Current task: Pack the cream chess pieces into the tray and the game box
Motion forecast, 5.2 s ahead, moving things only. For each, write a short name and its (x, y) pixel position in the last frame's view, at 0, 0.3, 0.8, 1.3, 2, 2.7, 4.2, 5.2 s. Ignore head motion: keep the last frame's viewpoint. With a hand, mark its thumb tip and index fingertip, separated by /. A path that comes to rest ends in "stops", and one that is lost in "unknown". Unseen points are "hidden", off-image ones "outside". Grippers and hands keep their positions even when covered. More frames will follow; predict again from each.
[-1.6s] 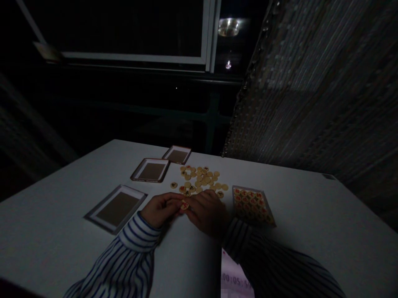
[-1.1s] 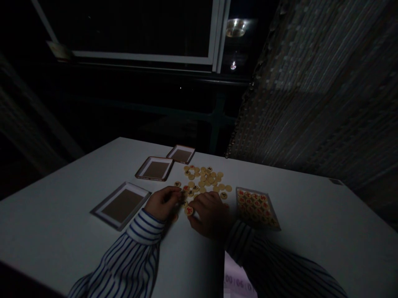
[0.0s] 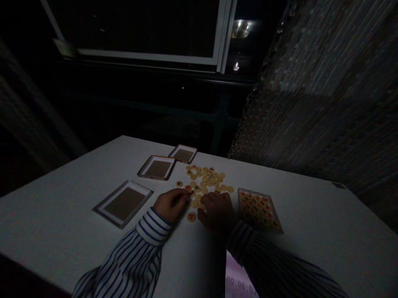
cream chess piece with black character: hidden hidden (197, 201) (197, 200) (196, 201) (206, 202) (204, 207) (204, 207)
left hand: (188, 196)/(189, 194) (189, 197)/(190, 195) (194, 205)/(198, 197) (195, 203)/(197, 198) (194, 200)/(194, 198) (192, 205)/(195, 198) (194, 207)/(195, 202) (197, 198)/(196, 198)
right hand: (201, 209)/(203, 204) (202, 208)/(204, 204) (202, 202)/(201, 202) (201, 202)/(200, 203) (198, 208)/(196, 198) (206, 206)/(206, 199) (207, 209)/(203, 200) (203, 202)/(199, 196)

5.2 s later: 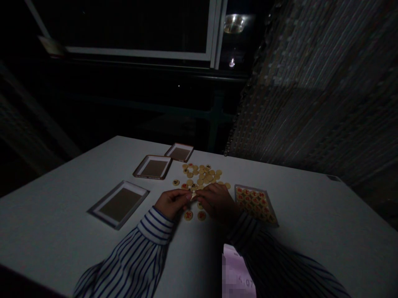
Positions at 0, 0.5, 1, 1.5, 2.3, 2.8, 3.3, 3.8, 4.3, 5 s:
cream chess piece with red character: (193, 195) (195, 196) (195, 199) (190, 201) (190, 202) hidden hidden hidden hidden hidden
left hand: (193, 196)/(192, 196) (194, 199)/(193, 194) (195, 204)/(196, 194) (190, 205)/(190, 197) (189, 206)/(189, 198) (192, 201)/(192, 191) (208, 194)/(208, 183) (208, 194)/(207, 185) (208, 194)/(207, 185) (212, 196)/(211, 188)
right hand: (199, 199)/(195, 194) (198, 198)/(199, 197) (199, 199)/(199, 200) (213, 195)/(211, 193) (209, 203)/(208, 199) (209, 195)/(208, 190) (210, 186)/(212, 185) unknown

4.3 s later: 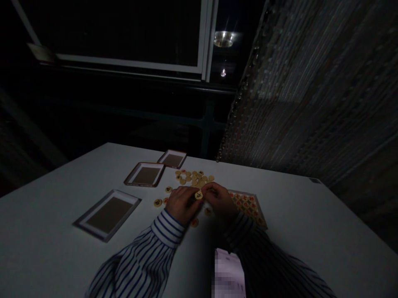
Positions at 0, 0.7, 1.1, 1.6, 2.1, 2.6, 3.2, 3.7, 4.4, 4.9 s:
cream chess piece with black character: (198, 195) (202, 198) (206, 198) (227, 194) (230, 202) (231, 204) (232, 202) (231, 201) (229, 201) (228, 199)
left hand: (200, 200)/(199, 191) (204, 202)/(203, 194) (209, 203)/(206, 195) (232, 199)/(227, 190) (234, 207)/(230, 198) (235, 211)/(229, 201) (231, 207)/(227, 199) (231, 204)/(229, 198) (230, 203)/(227, 198) (227, 201)/(223, 196)
right hand: (203, 192)/(203, 192) (225, 191)/(221, 189) (234, 192)/(229, 188) (240, 193)/(235, 187) (240, 198)/(236, 195) (234, 203)/(231, 202) (237, 202)/(231, 199) (235, 202)/(232, 200) (234, 202)/(229, 199) (231, 204)/(227, 196)

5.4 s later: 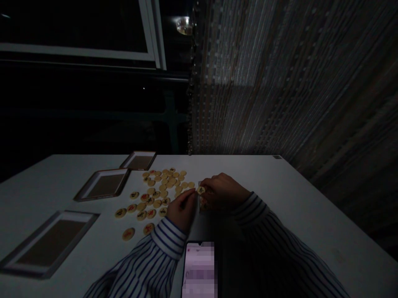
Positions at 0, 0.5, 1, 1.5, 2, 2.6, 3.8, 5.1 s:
left hand: (194, 195)/(195, 190) (204, 207)/(204, 195) (203, 213)/(203, 197) (203, 213)/(202, 196) (203, 212)/(202, 197) (202, 208)/(199, 193) (179, 199)/(178, 199) (180, 204)/(180, 198)
right hand: (203, 194)/(201, 187) (209, 197)/(209, 195) (209, 198)/(210, 197) (208, 196)/(209, 198) (208, 198)/(209, 199) (211, 190)/(209, 190) (210, 184)/(208, 184) (207, 188)/(206, 187)

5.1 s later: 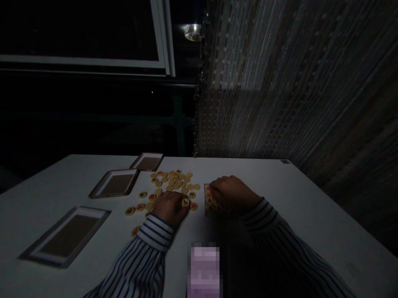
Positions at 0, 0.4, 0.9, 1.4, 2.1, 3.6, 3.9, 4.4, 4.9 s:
cream chess piece with black character: (185, 202) (190, 199) (198, 200) (209, 190) (210, 193) (218, 197) (218, 197) hidden hidden
left hand: (186, 205)/(186, 200) (193, 202)/(190, 197) (203, 204)/(197, 198) (211, 190)/(207, 188) (207, 193)/(208, 190) (203, 199)/(206, 194) stops
right hand: (213, 191)/(211, 190) (213, 190)/(210, 188) (221, 193)/(219, 192) (222, 191)/(218, 189) (213, 197)/(208, 191) (221, 200)/(219, 196) (221, 200)/(220, 198) (222, 201)/(221, 198) (222, 201)/(222, 201)

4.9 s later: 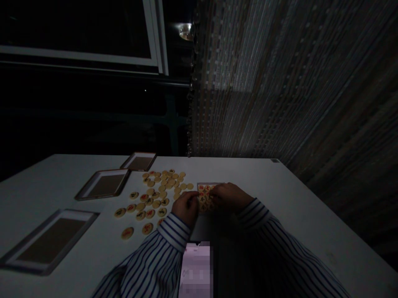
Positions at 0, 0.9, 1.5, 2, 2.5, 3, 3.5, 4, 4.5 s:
left hand: (196, 198)/(199, 194) (195, 198)/(198, 193) (195, 198)/(198, 194) (195, 198)/(199, 194) (195, 200)/(199, 196) (196, 203)/(199, 200) (183, 194)/(186, 188) (184, 195)/(182, 191) (185, 196)/(184, 192)
right hand: (214, 199)/(214, 199) (214, 198)/(215, 200) (216, 209)/(212, 207) (216, 207)/(215, 207) (222, 205)/(219, 203) (223, 206)/(221, 205) (216, 189)/(216, 190) (209, 190)/(208, 189) (209, 191)/(207, 189)

